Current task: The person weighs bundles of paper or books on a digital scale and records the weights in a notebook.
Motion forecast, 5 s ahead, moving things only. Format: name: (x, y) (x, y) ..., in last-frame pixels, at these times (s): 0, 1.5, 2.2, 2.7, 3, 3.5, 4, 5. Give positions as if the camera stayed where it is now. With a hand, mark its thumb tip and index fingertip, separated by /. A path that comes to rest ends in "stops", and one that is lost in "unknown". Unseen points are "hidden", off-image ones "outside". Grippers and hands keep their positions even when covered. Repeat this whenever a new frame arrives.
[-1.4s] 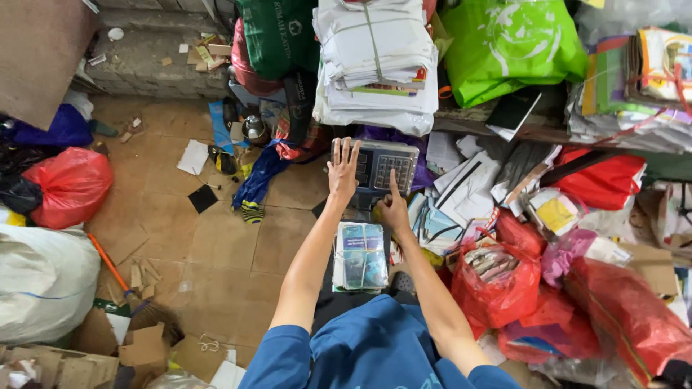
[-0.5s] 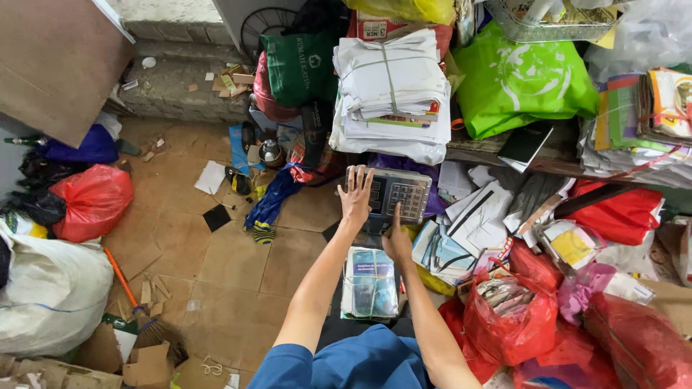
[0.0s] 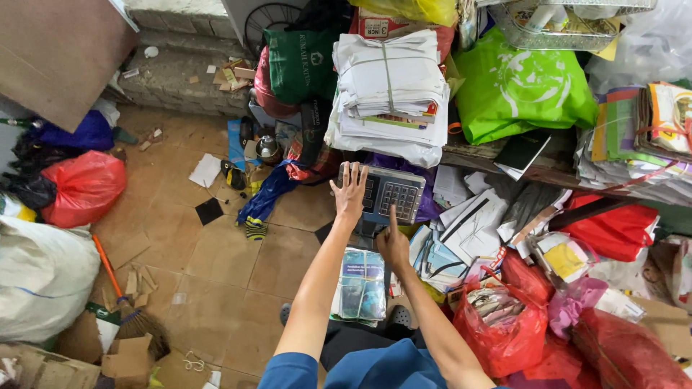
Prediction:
left hand: (357, 201)/(365, 166) (359, 187)/(367, 162) (356, 188)/(369, 160) (362, 194)/(372, 156) (361, 193)/(373, 156) (359, 188)/(372, 157) (352, 189)/(367, 161) (355, 192)/(368, 163)

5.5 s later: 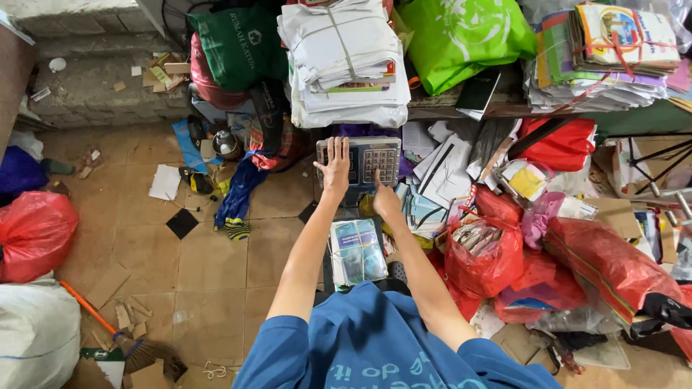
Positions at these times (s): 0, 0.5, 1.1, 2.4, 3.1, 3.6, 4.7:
right hand: (373, 197)/(381, 166) (366, 202)/(375, 170) (365, 205)/(374, 172) (365, 210)/(372, 175) (361, 211)/(367, 178) stops

